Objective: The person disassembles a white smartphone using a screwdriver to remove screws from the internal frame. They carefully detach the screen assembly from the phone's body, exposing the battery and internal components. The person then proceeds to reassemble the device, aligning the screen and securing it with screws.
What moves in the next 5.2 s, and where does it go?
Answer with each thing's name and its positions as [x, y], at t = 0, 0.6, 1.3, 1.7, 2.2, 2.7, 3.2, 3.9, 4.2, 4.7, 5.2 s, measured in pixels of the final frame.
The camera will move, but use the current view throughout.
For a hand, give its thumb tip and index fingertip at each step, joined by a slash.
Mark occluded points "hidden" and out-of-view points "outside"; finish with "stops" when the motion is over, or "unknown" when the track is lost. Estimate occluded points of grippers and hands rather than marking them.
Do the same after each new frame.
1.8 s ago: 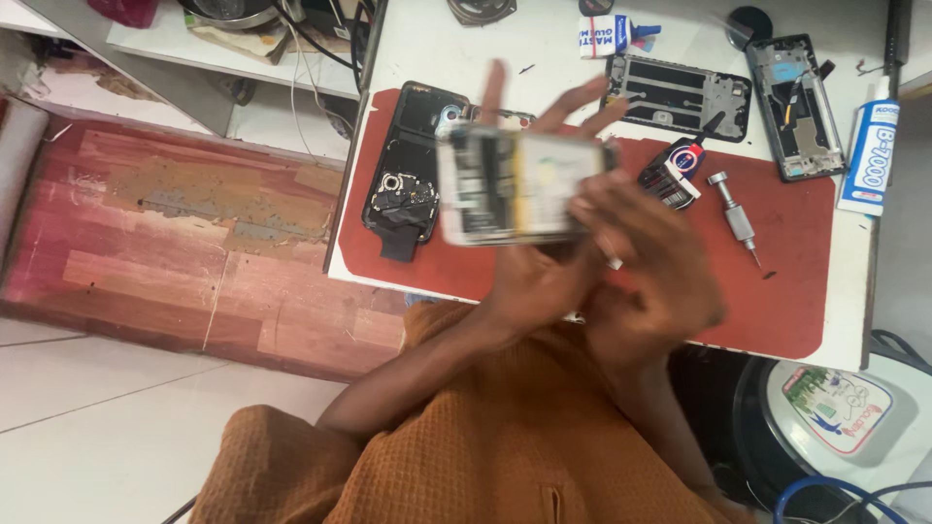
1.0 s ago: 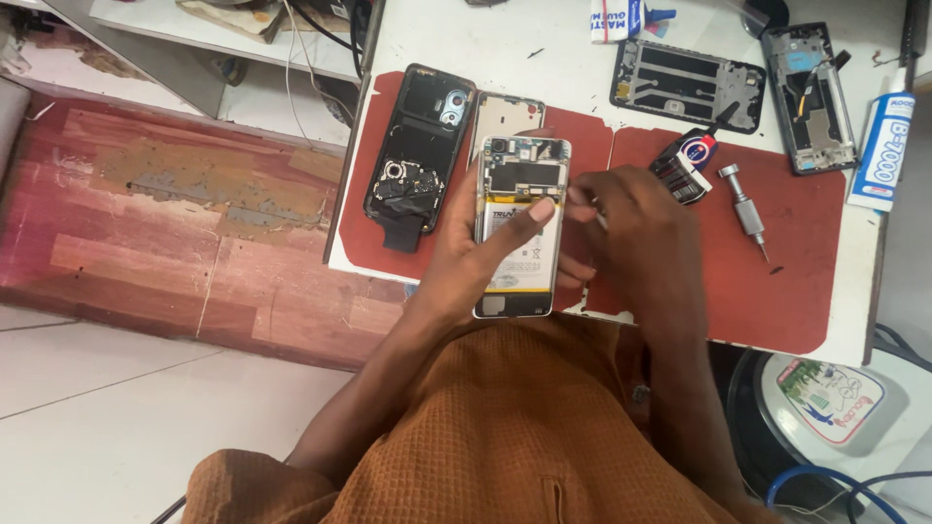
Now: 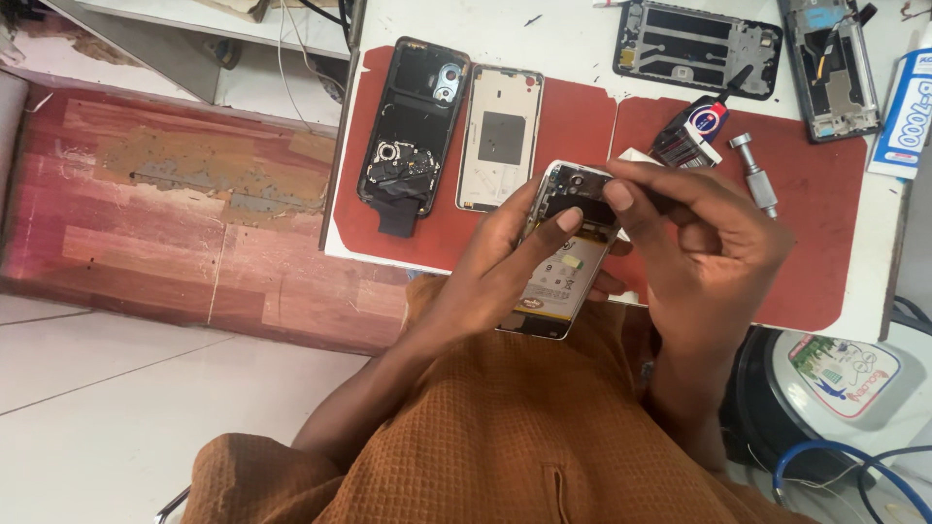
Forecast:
white smartphone with exposed battery: [562, 252] [557, 255] [555, 255] [553, 252] [566, 249] [568, 258] [579, 259] [572, 260] [560, 255] [547, 247] [465, 196]
small black motherboard cover plate: [585, 183] [581, 187] [576, 190] [572, 189] [582, 195] [588, 228] [598, 231] [587, 218] [578, 199] [574, 189] [459, 120]
left hand: [571, 215]/[593, 186] [572, 220]/[593, 190] [565, 210]/[592, 192] [557, 200]/[585, 187] [549, 198]/[571, 174] [562, 231]/[571, 220] [568, 233]/[576, 225] [551, 211]/[566, 219] [542, 189]/[566, 205] [550, 184]/[569, 192] [415, 123]/[441, 129]
right hand: [621, 195]/[635, 170] [614, 193]/[625, 176] [593, 186]/[607, 174] [585, 187]/[599, 174] [624, 207]/[617, 174] [641, 218]/[629, 207] [641, 218]/[631, 209] [606, 216]/[606, 209] [615, 206]/[597, 188] [614, 197]/[587, 181] [758, 137]/[800, 113]

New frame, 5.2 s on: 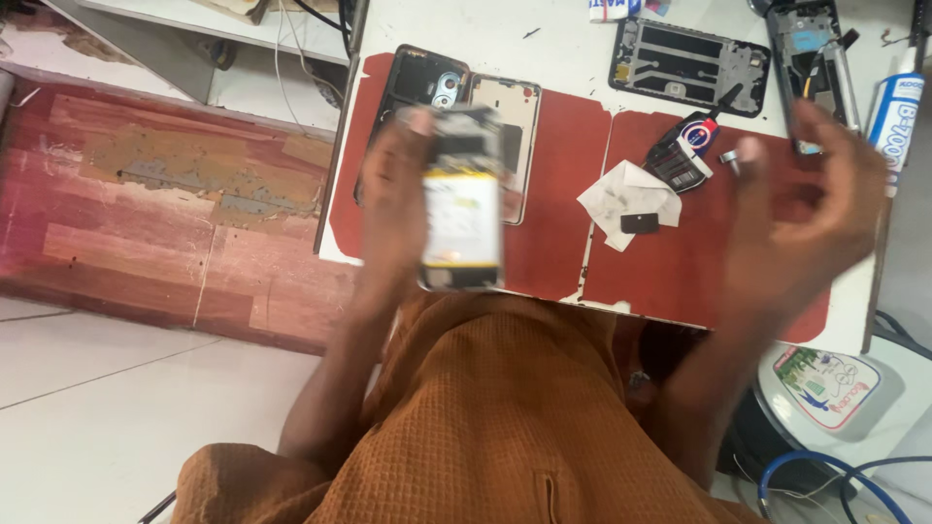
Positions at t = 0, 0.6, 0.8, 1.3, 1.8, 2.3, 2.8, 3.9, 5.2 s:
white smartphone with exposed battery: [462, 199] [399, 167] [406, 177] [418, 190] [424, 192] [431, 196] [438, 195] [419, 185] [511, 232]
small black motherboard cover plate: [457, 124] [385, 90] [395, 100] [414, 119] [422, 122] [430, 126] [436, 126] [415, 115] [528, 167]
silver precision screwdriver: [737, 172] [719, 127] [545, 114] [491, 107] [502, 110] [523, 119] [563, 109] [516, 122] [584, 127]
left hand: [414, 126]/[438, 132] [364, 88]/[403, 96] [379, 101]/[411, 104] [405, 115]/[431, 115] [412, 121]/[431, 117] [426, 126]/[440, 119] [434, 132]/[446, 129] [411, 119]/[417, 100] [533, 176]/[536, 174]
right hand: [750, 149]/[790, 127] [701, 140]/[850, 104] [549, 119]/[639, 49] [499, 112]/[555, 49] [507, 111]/[579, 48] [539, 117]/[618, 49] [567, 113]/[583, 82] [523, 132]/[595, 75] [588, 146]/[702, 90]

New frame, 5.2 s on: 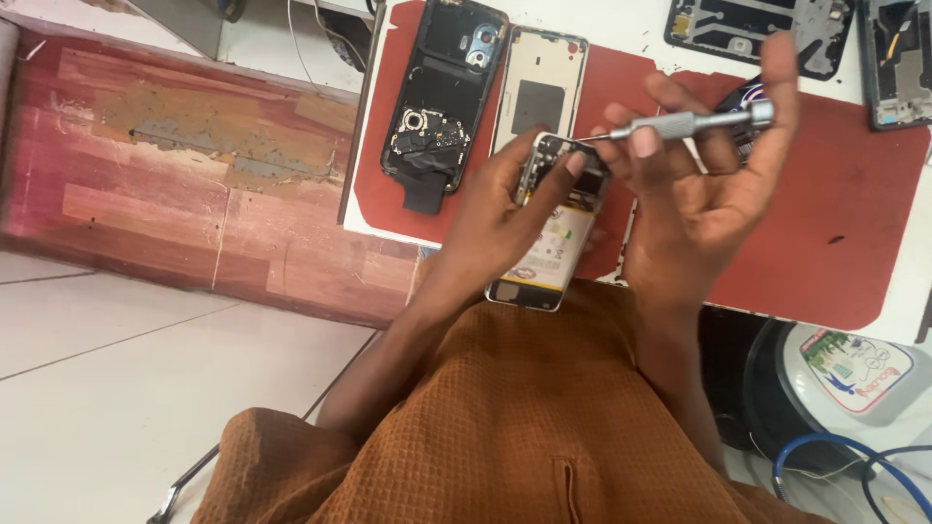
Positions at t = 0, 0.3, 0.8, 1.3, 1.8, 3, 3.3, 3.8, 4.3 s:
small black motherboard cover plate: [572, 153] [583, 155] [580, 156] [583, 160] [587, 161] [585, 162] [579, 159] [592, 165] [586, 161]
silver precision screwdriver: [673, 127] [659, 127] [648, 127] [654, 125] [659, 125] [660, 126] [632, 156] [665, 128] [656, 129]
left hand: [578, 164]/[579, 161] [592, 166]/[586, 160] [585, 167]/[583, 161] [584, 171]/[581, 164] [592, 176]/[586, 158] [592, 177]/[586, 159] [586, 176]/[585, 151] [598, 173]/[593, 153] [590, 167]/[579, 118]
right hand: [644, 133]/[780, 71] [640, 133]/[760, 69] [621, 129]/[746, 66] [631, 131]/[737, 69] [638, 125]/[740, 61] [633, 130]/[750, 74] [618, 155]/[699, 112] [639, 139]/[775, 81] [643, 136]/[732, 70]

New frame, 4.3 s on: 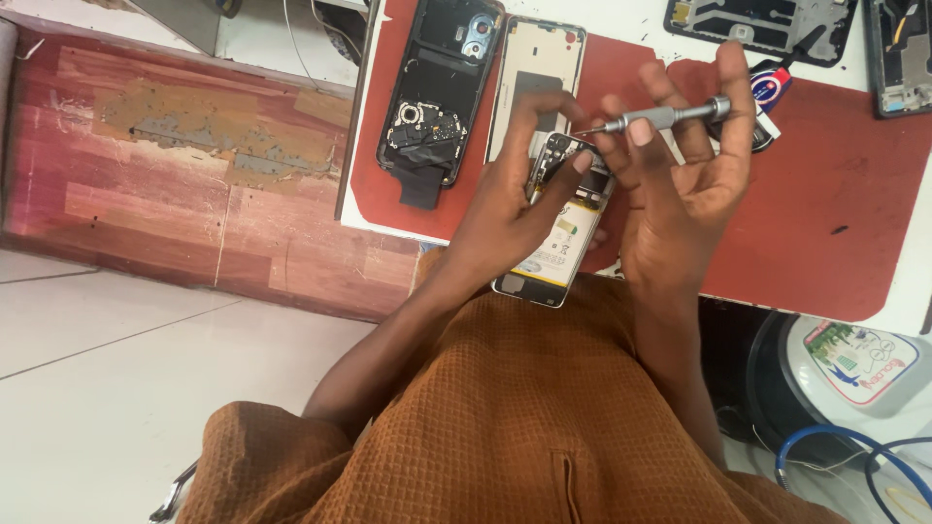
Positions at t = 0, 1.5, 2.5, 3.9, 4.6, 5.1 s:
silver precision screwdriver: [652, 119] [684, 135] [708, 138] [617, 155] [608, 131] [579, 137]
left hand: [585, 159]/[573, 109] [590, 146]/[596, 140] [585, 144]/[565, 69] [585, 159]/[583, 159] [583, 155]/[573, 173] [569, 151]/[572, 145]
right hand: [639, 126]/[731, 57] [651, 138]/[802, 89] [678, 140]/[842, 105] [609, 155]/[673, 115] [614, 129]/[646, 79] [599, 133]/[600, 95]

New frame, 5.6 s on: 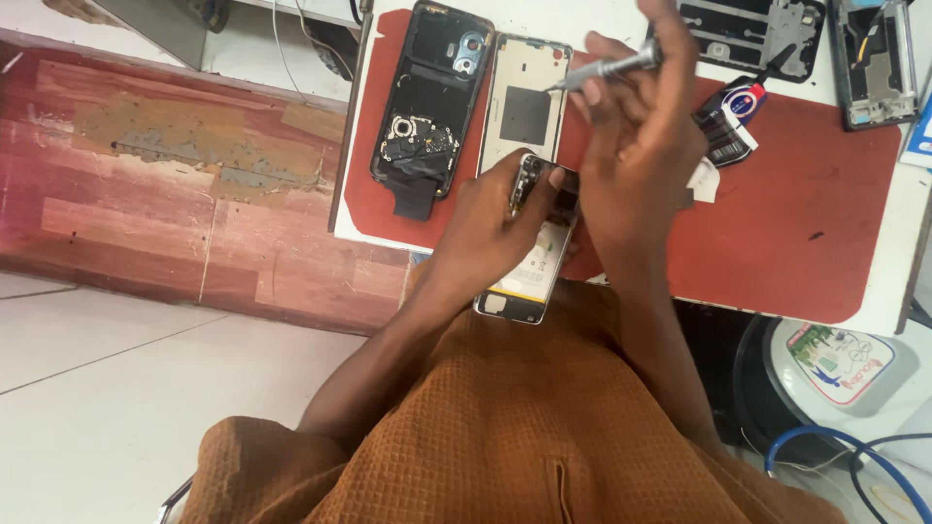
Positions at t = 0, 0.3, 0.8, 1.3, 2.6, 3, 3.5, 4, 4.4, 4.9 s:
white smartphone with exposed battery: [529, 237] [533, 238] [536, 233] [543, 226] [546, 230] stops
silver precision screwdriver: [599, 71] [585, 70] [630, 80] [664, 134] [689, 156] [694, 165] [693, 184] stops
left hand: [555, 174]/[545, 188] [562, 171]/[551, 184] [558, 165]/[541, 110] [588, 179]/[584, 150] [594, 179]/[601, 173] [596, 189]/[598, 184] [599, 199]/[598, 190] [601, 197]/[604, 192] [599, 196]/[603, 190] [601, 197]/[607, 174]
right hand: [602, 72]/[667, 8] [581, 74]/[627, 17] [633, 89]/[723, 26] [673, 142]/[742, 94] [693, 163]/[793, 126] [698, 174]/[799, 136] [694, 195]/[810, 160] [697, 196]/[813, 162] [693, 194]/[812, 161] [704, 190]/[814, 159]

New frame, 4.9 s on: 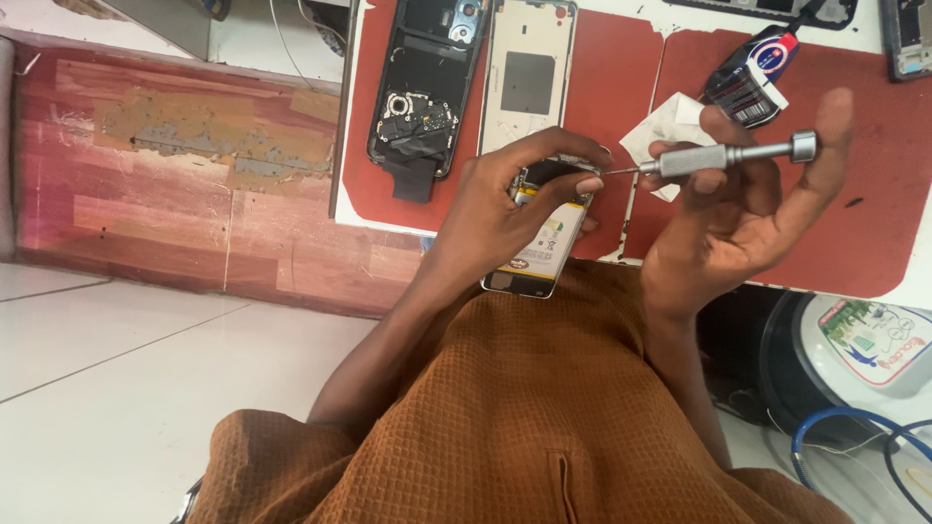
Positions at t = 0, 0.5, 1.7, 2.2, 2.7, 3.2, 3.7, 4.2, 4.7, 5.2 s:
silver precision screwdriver: [703, 159] [683, 119] [674, 118] [679, 124] [675, 128] [680, 127] [672, 129] [664, 138] [622, 143] [606, 131]
left hand: [597, 181]/[603, 157] [583, 158]/[584, 125] [577, 144]/[558, 99] [582, 157]/[577, 143] [581, 162]/[581, 149] [580, 165]/[572, 115] [584, 162]/[578, 158] [586, 159]/[576, 160] [576, 160]/[568, 163] [572, 162]/[561, 155]
right hand: [708, 170]/[832, 131] [675, 125]/[785, 74] [673, 121]/[765, 74] [679, 126]/[775, 78] [669, 136]/[777, 86] [672, 135]/[791, 92] [663, 137]/[783, 93] [649, 141]/[777, 106] [614, 160]/[671, 107] [603, 147]/[645, 81]

